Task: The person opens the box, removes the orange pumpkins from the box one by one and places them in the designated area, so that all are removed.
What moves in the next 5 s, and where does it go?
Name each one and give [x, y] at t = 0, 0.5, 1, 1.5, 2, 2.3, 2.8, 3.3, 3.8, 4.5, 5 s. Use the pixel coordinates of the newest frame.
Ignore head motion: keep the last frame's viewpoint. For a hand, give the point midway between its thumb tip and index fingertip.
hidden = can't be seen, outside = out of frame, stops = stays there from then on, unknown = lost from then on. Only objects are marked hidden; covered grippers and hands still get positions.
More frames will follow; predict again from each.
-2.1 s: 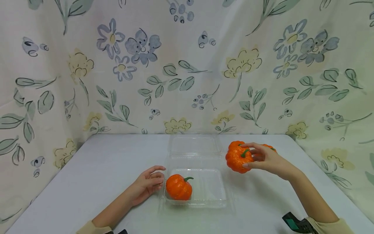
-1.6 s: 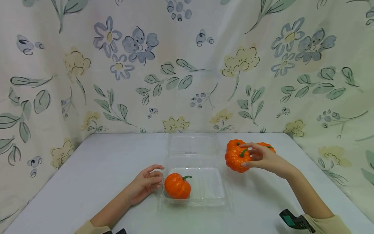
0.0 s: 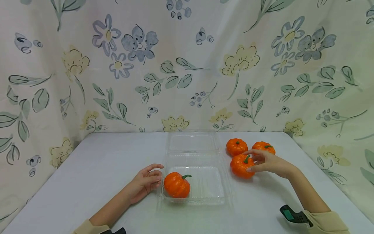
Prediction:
right hand: [247, 164] [247, 166] [248, 167] [248, 166] [248, 166] [249, 164] [247, 158] [241, 154] [238, 151] [228, 152] [220, 156]

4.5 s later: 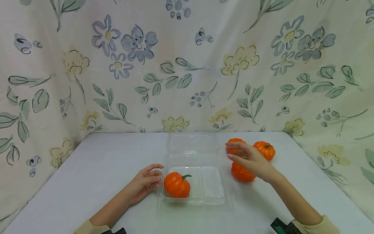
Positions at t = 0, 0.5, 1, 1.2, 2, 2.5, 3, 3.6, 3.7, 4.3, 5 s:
right hand: [228, 152] [220, 155] [211, 161] [208, 163] [193, 166] [184, 173] [179, 178] [175, 180] [175, 181] [175, 180] [181, 178]

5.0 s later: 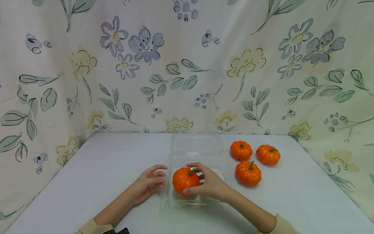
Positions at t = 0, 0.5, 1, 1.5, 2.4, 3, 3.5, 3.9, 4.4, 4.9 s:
orange pumpkin with green stem: [186, 181] [190, 179] [193, 178] [198, 180] [203, 178] [206, 177] [212, 172] [216, 168] [223, 164] [233, 158]
right hand: [185, 179] [189, 178] [193, 177] [198, 179] unknown

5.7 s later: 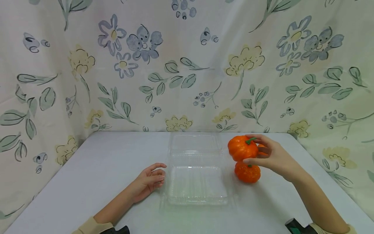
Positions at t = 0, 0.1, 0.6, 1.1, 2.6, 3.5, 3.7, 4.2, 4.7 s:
orange pumpkin with green stem: [243, 149] [244, 149] [249, 150] [255, 152] [273, 158] [279, 158] [279, 158] [282, 159] [283, 161]
right hand: [246, 148] [247, 148] [252, 149] [258, 151] [276, 158] [281, 157] [282, 157] [286, 157] [287, 160]

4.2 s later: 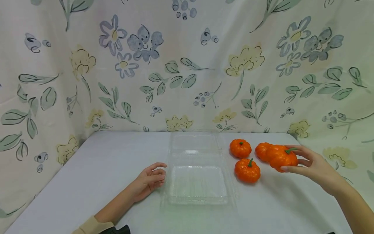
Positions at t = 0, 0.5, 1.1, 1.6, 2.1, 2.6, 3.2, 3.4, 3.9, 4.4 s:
orange pumpkin with green stem: [282, 159] [283, 161] [284, 164] [283, 168] [281, 171] [279, 175] stops
right hand: [285, 157] [286, 160] [287, 163] [286, 166] [284, 170] [283, 173] stops

